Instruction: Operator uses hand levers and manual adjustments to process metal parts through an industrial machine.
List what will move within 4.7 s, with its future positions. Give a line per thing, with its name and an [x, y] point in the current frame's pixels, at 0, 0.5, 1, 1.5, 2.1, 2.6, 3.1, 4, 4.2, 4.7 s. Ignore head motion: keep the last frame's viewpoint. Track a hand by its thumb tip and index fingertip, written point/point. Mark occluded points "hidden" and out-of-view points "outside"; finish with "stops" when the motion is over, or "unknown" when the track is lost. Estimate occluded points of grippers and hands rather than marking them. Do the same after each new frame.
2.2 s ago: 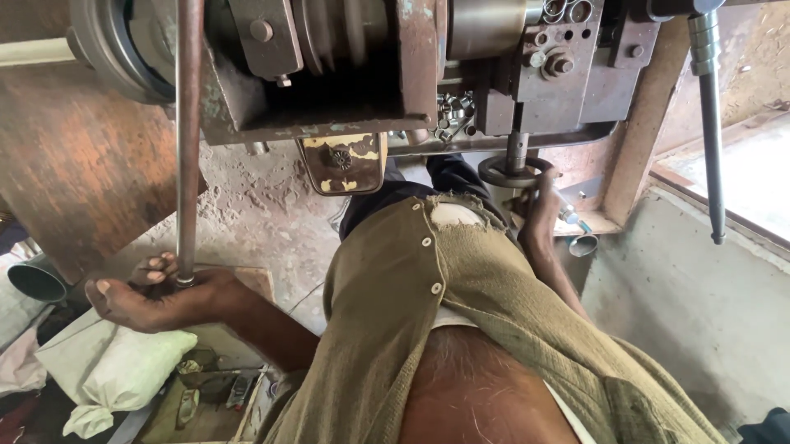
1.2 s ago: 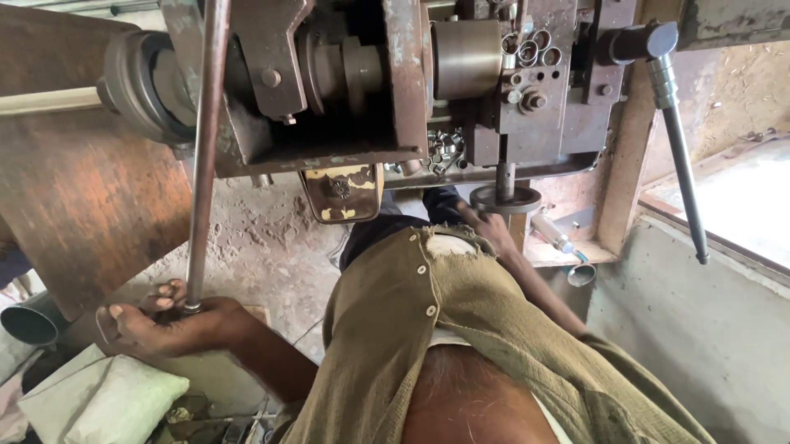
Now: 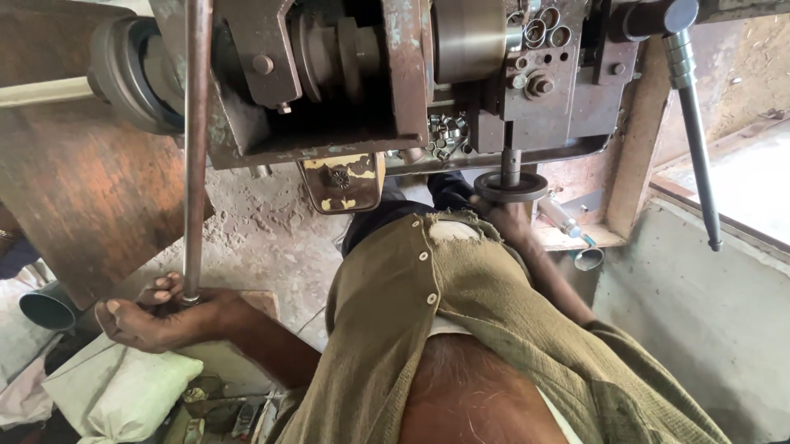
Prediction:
long steel lever: [196, 149] [197, 151] [200, 152] [201, 148] [202, 145] [204, 145] [199, 148] [200, 154] [214, 157] [199, 151]
left hand: [130, 316]/[116, 293] [150, 298]/[119, 298] [151, 303]/[125, 299] [154, 295]/[127, 295] [147, 288]/[113, 296] [145, 302]/[127, 295] [157, 286]/[120, 302] [144, 298]/[123, 294] [187, 283]/[151, 308] [148, 293]/[120, 297]
right hand: [490, 194]/[489, 188] [577, 176]/[532, 188] [571, 172]/[531, 190] [530, 208]/[519, 215] [503, 204]/[495, 204] [528, 194]/[513, 194] [580, 177]/[534, 196] [501, 205]/[495, 204] [493, 190]/[492, 183] [516, 189]/[516, 182]

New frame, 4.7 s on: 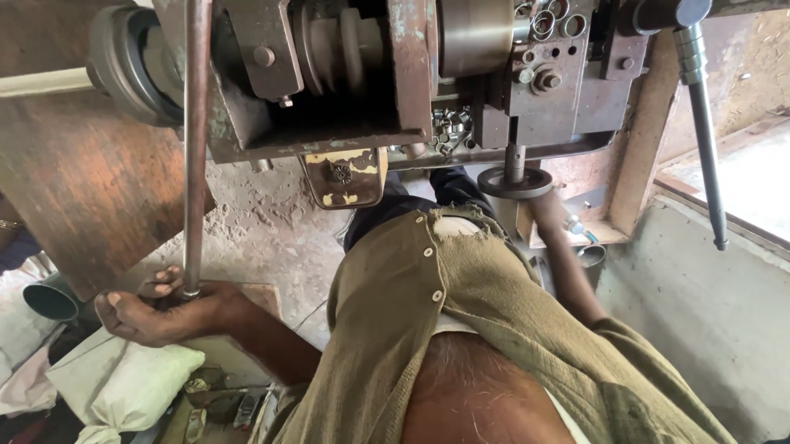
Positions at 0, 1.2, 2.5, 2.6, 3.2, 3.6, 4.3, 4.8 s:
left hand: [142, 291]/[114, 294] [147, 295]/[117, 297] [137, 291]/[108, 296] [127, 306]/[106, 295] [149, 290]/[112, 301] [162, 293]/[118, 306] [162, 288]/[118, 310] [143, 293]/[108, 299]
right hand: [515, 188]/[514, 181] [477, 187]/[481, 191] [524, 182]/[504, 187] [558, 182]/[525, 184] [580, 179]/[534, 194] [476, 189]/[480, 192] [498, 194]/[479, 190] [480, 200]/[484, 193]

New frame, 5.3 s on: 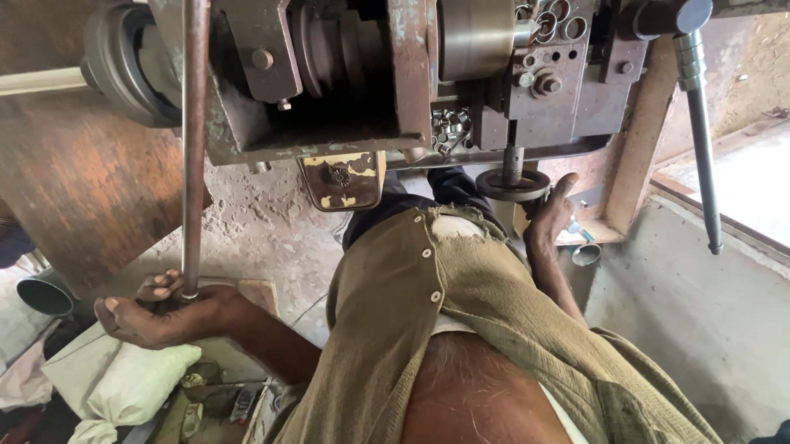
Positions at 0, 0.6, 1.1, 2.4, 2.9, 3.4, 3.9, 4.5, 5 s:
left hand: [125, 307]/[109, 293] [146, 296]/[117, 295] [170, 281]/[131, 307] [130, 305]/[114, 288] [145, 295]/[121, 293] [167, 276]/[129, 296] [145, 277]/[102, 295] [184, 286]/[149, 292] [190, 287]/[146, 292]
right hand: [577, 179]/[534, 190] [500, 183]/[491, 191] [477, 196]/[476, 197] [580, 176]/[537, 193] [506, 185]/[498, 192] [485, 202]/[483, 201] [501, 199]/[495, 195] [484, 195]/[473, 193] [471, 185]/[470, 190]

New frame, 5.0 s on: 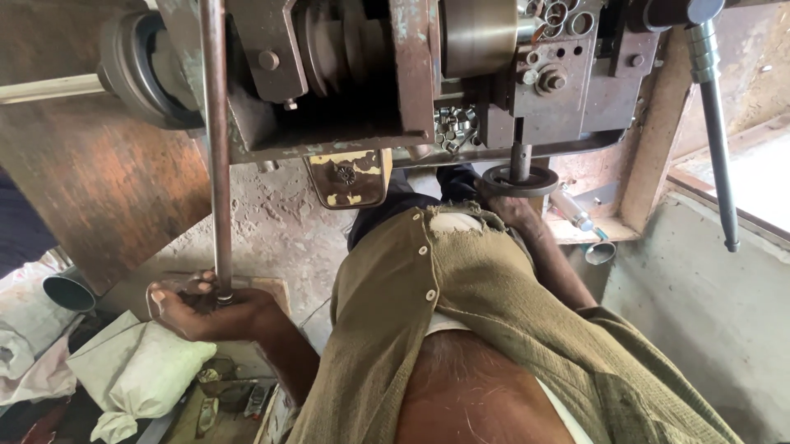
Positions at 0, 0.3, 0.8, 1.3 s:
left hand: [202, 286]/[161, 291] [184, 284]/[144, 300] [137, 308]/[128, 288] [139, 310]/[133, 289]
right hand: [481, 184]/[480, 189] [493, 193]/[490, 181] [505, 191]/[513, 183] [585, 179]/[545, 192]

